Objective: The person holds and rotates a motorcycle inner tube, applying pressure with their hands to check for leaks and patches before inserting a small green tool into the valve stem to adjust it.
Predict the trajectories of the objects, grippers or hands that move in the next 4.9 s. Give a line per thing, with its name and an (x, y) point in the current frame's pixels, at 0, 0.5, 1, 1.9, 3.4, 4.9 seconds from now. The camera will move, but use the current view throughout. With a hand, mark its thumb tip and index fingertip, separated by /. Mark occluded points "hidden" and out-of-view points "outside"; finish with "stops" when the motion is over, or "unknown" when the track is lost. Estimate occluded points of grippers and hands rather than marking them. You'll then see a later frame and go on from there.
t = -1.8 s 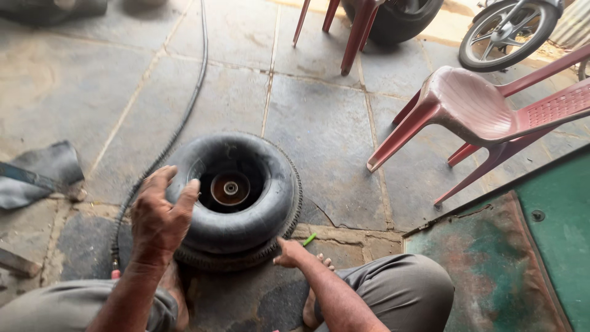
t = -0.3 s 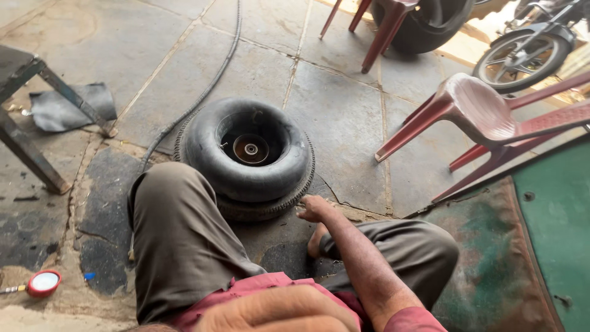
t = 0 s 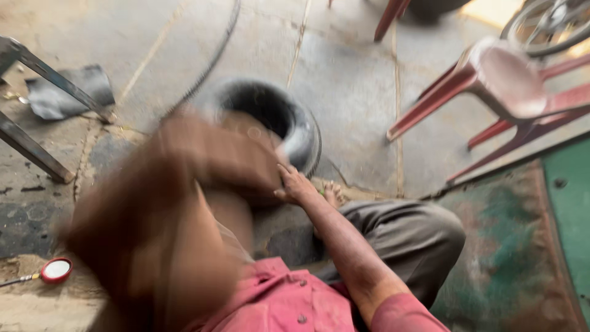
black inflated inner tube: (258, 124) (258, 124) (254, 136) (252, 136) (247, 134) (246, 136)
small green valve tool: (316, 194) (316, 194) (316, 194) hidden (318, 216) (263, 168)
left hand: (247, 170)/(257, 172) (211, 110)/(204, 117) (229, 158)/(206, 152) (250, 175)/(236, 170) (263, 201)/(248, 167) (251, 170)/(245, 171)
right hand: (275, 192)/(278, 167) (256, 199)/(255, 164) (252, 207)/(252, 164) (274, 205)/(259, 166) (329, 207)/(338, 208) (257, 169)/(252, 161)

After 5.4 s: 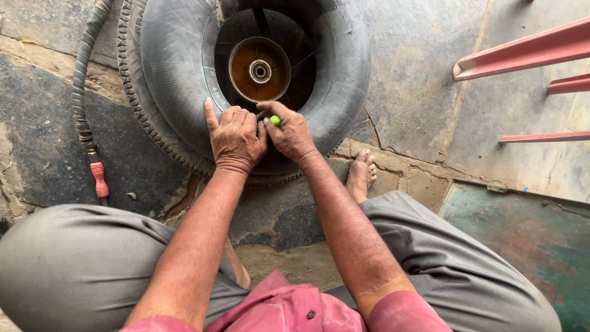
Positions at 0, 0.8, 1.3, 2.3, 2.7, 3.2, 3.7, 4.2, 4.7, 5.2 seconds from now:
black inflated inner tube: (255, 65) (269, 62) (270, 82) (259, 74) stops
small green valve tool: (275, 121) (286, 106) (299, 105) (277, 100) (274, 101) stops
left hand: (261, 121)/(252, 121) (272, 129)/(264, 129) (262, 133)/(256, 124) (253, 130)/(253, 124) (254, 130)/(252, 125) (259, 125)/(252, 124) stops
right hand: (266, 119)/(260, 104) (276, 105)/(276, 98) (284, 109)/(286, 101) (276, 105)/(285, 77) (274, 105)/(283, 77) stops

